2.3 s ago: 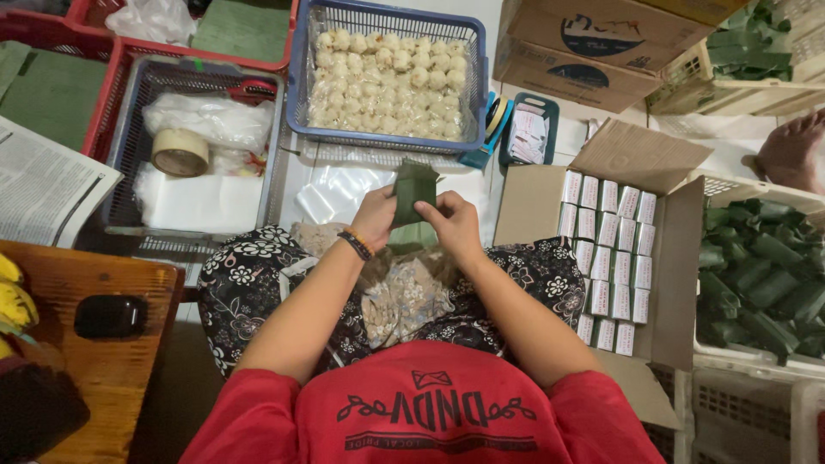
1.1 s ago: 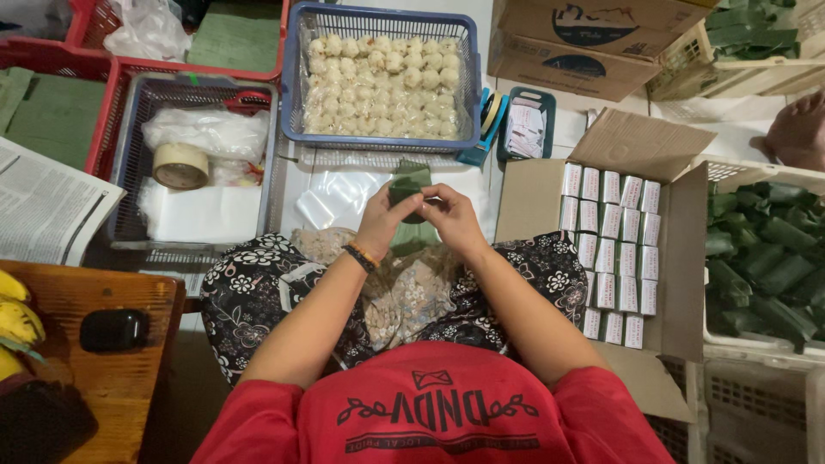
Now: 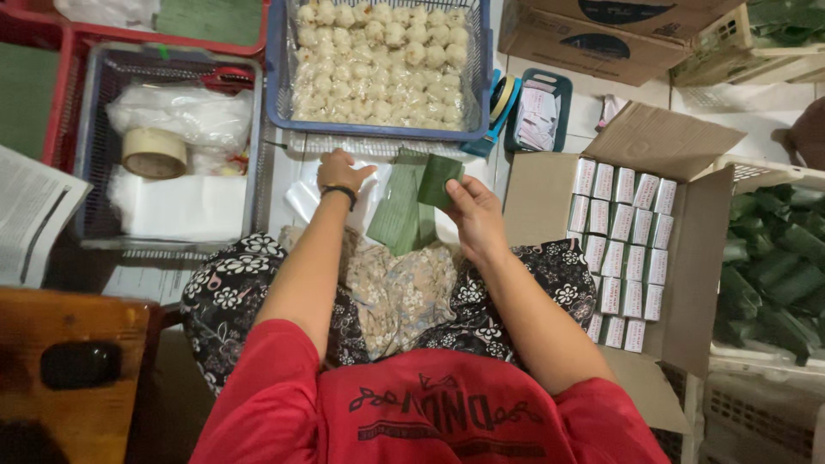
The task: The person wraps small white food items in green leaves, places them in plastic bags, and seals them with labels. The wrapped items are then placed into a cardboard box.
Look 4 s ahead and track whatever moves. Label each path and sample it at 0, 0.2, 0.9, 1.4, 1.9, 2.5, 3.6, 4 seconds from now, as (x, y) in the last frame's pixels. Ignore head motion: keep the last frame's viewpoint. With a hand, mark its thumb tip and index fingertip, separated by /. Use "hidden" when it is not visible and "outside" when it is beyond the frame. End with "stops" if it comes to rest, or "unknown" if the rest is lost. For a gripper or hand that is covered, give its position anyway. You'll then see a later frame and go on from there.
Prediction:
green leaf-wrapped packet: (440, 182) (437, 179) (431, 188) (433, 193) (430, 194) (418, 187) (405, 178) (398, 187)
small clear plastic bag: (338, 197) (340, 186) (412, 185) (428, 190) (427, 192) (420, 177) (407, 171) (400, 179)
white paper label with red print: hidden hidden hidden hidden hidden hidden (539, 94) (549, 116)
left hand: (381, 169)/(353, 161) (380, 172)/(365, 164) (414, 189)/(410, 183) (433, 204)/(422, 177) (428, 202)/(422, 176) (417, 198)/(419, 176) (408, 182)/(406, 163) (400, 189)/(400, 171)
right hand: (453, 184)/(447, 180) (450, 182)/(444, 178) (444, 189)/(439, 184) (445, 198)/(441, 188) (444, 199)/(438, 188) (429, 198)/(422, 197) (533, 94)/(544, 89) (550, 106)/(555, 107)

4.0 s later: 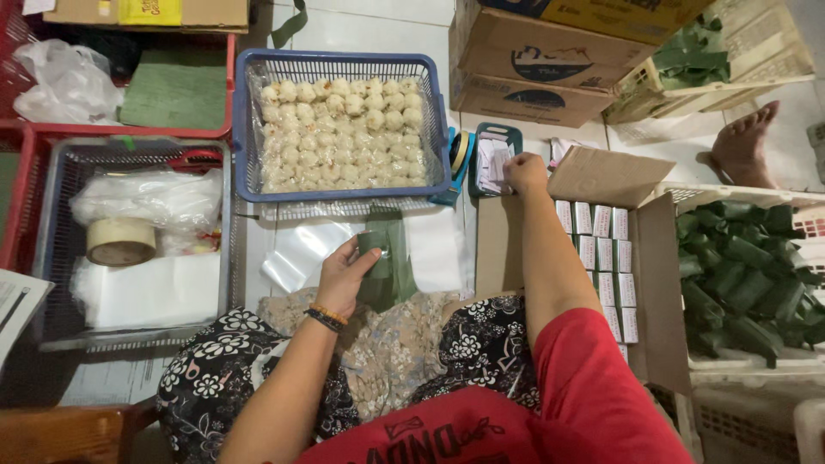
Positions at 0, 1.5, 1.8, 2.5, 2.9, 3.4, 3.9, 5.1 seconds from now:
green leaf-wrapped packet: (374, 250) (368, 268) (372, 269) (364, 273) (359, 278) (368, 270) (372, 270) (367, 277)
small clear plastic bag: (375, 242) (374, 261) (374, 263) (366, 269) (360, 277) (368, 271) stops
white paper label with red print: (504, 168) (385, 270) (380, 273) (370, 276) (369, 270) (367, 262) hidden hidden
left hand: (376, 253)/(374, 234) (373, 278)/(344, 236) (378, 281)/(348, 237) (379, 278)/(376, 258) (358, 294)/(371, 253) (363, 286)/(354, 246) (373, 289)/(367, 256) (365, 270)/(359, 261)
right hand: (504, 159)/(508, 159) (399, 280)/(403, 263) (398, 283)/(400, 266) (387, 284)/(393, 263) (371, 310)/(377, 286) (386, 297)/(383, 270) (391, 276)/(397, 252) (428, 214)/(403, 207)

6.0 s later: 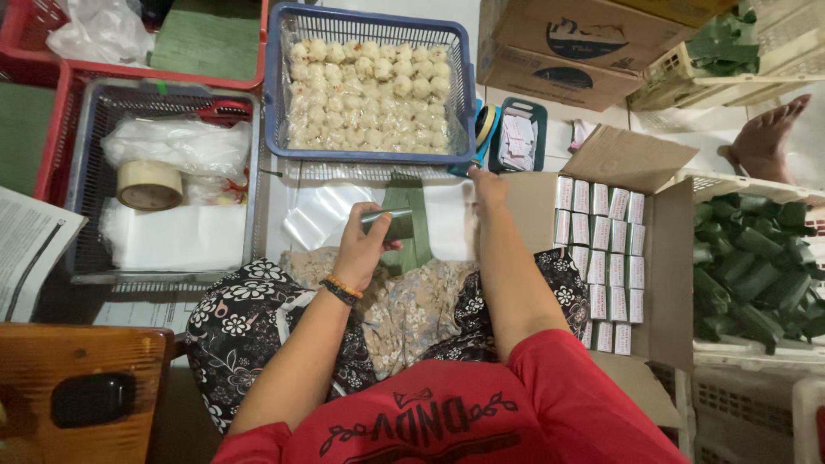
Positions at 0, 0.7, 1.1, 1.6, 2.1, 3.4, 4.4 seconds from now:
green leaf-wrapped packet: (389, 224) (392, 222) (407, 236) (412, 247) (446, 290) (646, 310) hidden
small clear plastic bag: (389, 222) (391, 221) (407, 236) (412, 247) (446, 290) (646, 310) hidden
white paper label with red print: hidden hidden hidden hidden (447, 287) (656, 310) hidden
left hand: (387, 217)/(381, 210) (394, 221)/(381, 209) (413, 247)/(397, 227) (408, 245)/(404, 232) (438, 313)/(447, 254) (480, 326)/(497, 268) (458, 305)/(465, 269)
right hand: (470, 157)/(467, 165) (441, 195)/(438, 197) (418, 236)/(418, 244) (428, 269)/(440, 233) (456, 310)/(463, 282) (630, 323)/(645, 332) (581, 241)/(584, 234)

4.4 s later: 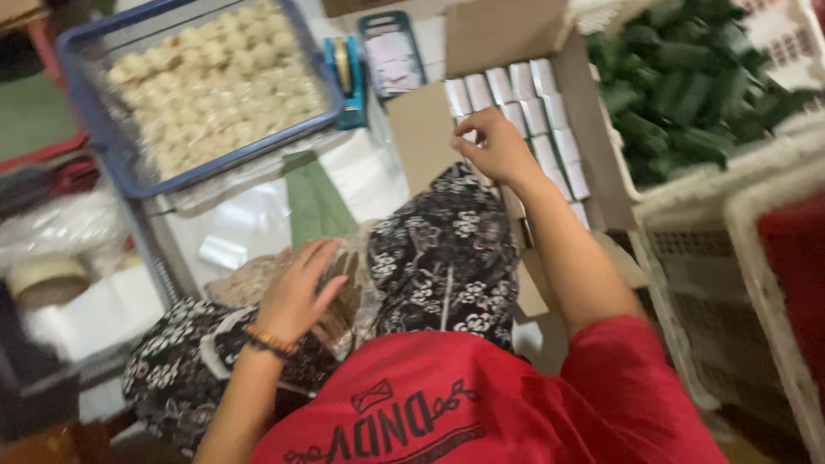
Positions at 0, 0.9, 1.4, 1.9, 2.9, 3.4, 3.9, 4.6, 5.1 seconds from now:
translucent plastic wrapping sheet: (361, 174) (361, 174) (361, 174) (351, 166) (234, 27) (206, 57) (223, 181) (271, 228) (242, 233)
small white food ball: hidden hidden hidden hidden (197, 42) (186, 69) (204, 210) (260, 257) (250, 251)
left hand: (342, 279)/(333, 241) (312, 272)/(307, 248) (313, 272)/(307, 249) (300, 265)/(294, 238) (275, 254)/(267, 226) (267, 246)/(255, 217) (225, 228)/(230, 214) (243, 258)/(264, 236) (232, 247)/(250, 234)
right hand: (459, 152)/(462, 142) (340, 187)/(335, 175) (370, 189)/(352, 180) (314, 142)/(309, 137) (199, 69)/(179, 52) (181, 65)/(174, 55) (212, 207)/(186, 187) (245, 213)/(243, 203) (269, 290)/(244, 286)

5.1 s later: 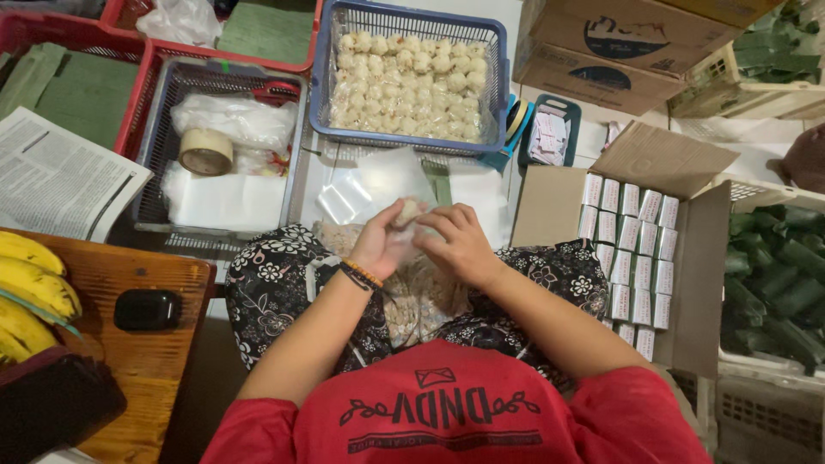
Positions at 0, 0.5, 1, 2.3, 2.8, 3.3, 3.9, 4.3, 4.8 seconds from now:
translucent plastic wrapping sheet: (400, 196) (423, 230) (407, 240) (437, 202) (468, 177) (463, 183) (452, 192) (441, 210) (430, 200)
small white food ball: (406, 211) (423, 241) (406, 241) (436, 201) (470, 173) (464, 179) (453, 188) (443, 203) (430, 200)
green banana leaf strip: (423, 196) (423, 196) (423, 196) (423, 196) (423, 196) (428, 202) (434, 193) (439, 203) (431, 203)
left hand: (398, 201)/(413, 199) (407, 214)/(427, 221) (409, 222)/(423, 210) (429, 189)/(436, 202) (431, 200)/(408, 181) (430, 199)/(409, 184) (435, 199)/(439, 168) (443, 192)/(445, 186) (432, 186)/(437, 182)
right hand: (424, 247)/(415, 232) (425, 224)/(435, 221) (426, 251)/(416, 229) (440, 215)/(444, 188) (474, 182)/(472, 168) (469, 187)/(469, 172) (460, 190)/(458, 179) (445, 204)/(454, 190) (440, 227)/(431, 208)

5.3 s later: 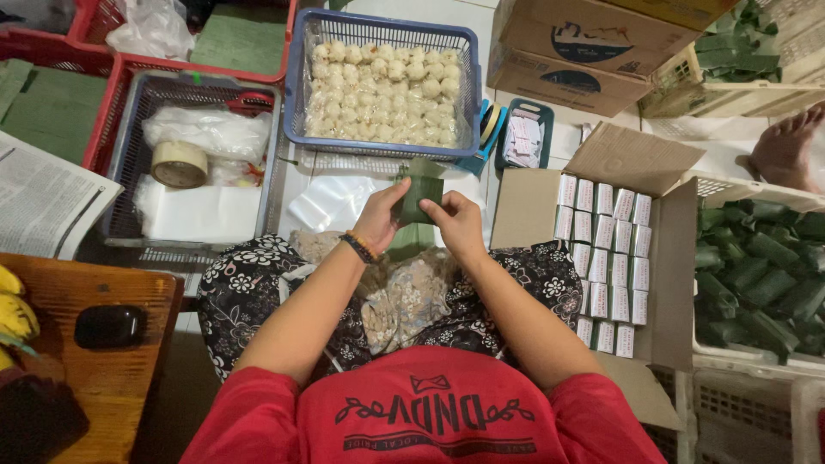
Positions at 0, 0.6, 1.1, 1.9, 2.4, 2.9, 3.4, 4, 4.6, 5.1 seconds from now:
green banana leaf strip: (420, 195) (423, 200) (425, 188) (419, 180) (434, 158) (432, 139) (421, 153) (425, 174) (392, 174) (382, 173)
small clear plastic bag: hidden hidden hidden (329, 198) (329, 198) (329, 198) (326, 199) (328, 180) (375, 177) (383, 178)
left hand: (402, 185)/(417, 190) (408, 198)/(414, 198) (426, 198)/(419, 173) (433, 191)/(421, 167) (369, 180)/(325, 141) (364, 184)/(333, 169) (361, 183)/(342, 176) (341, 164)/(341, 164) (382, 183)/(374, 160) (385, 188)/(373, 162)
right hand: (425, 204)/(435, 214) (409, 231)/(415, 204) (420, 209)/(421, 197) (428, 200)/(432, 178) (443, 186)/(442, 177) (439, 183)/(438, 173) (434, 190)/(433, 180) (438, 185)/(434, 182) (402, 178)/(401, 172) (400, 183)/(397, 175)

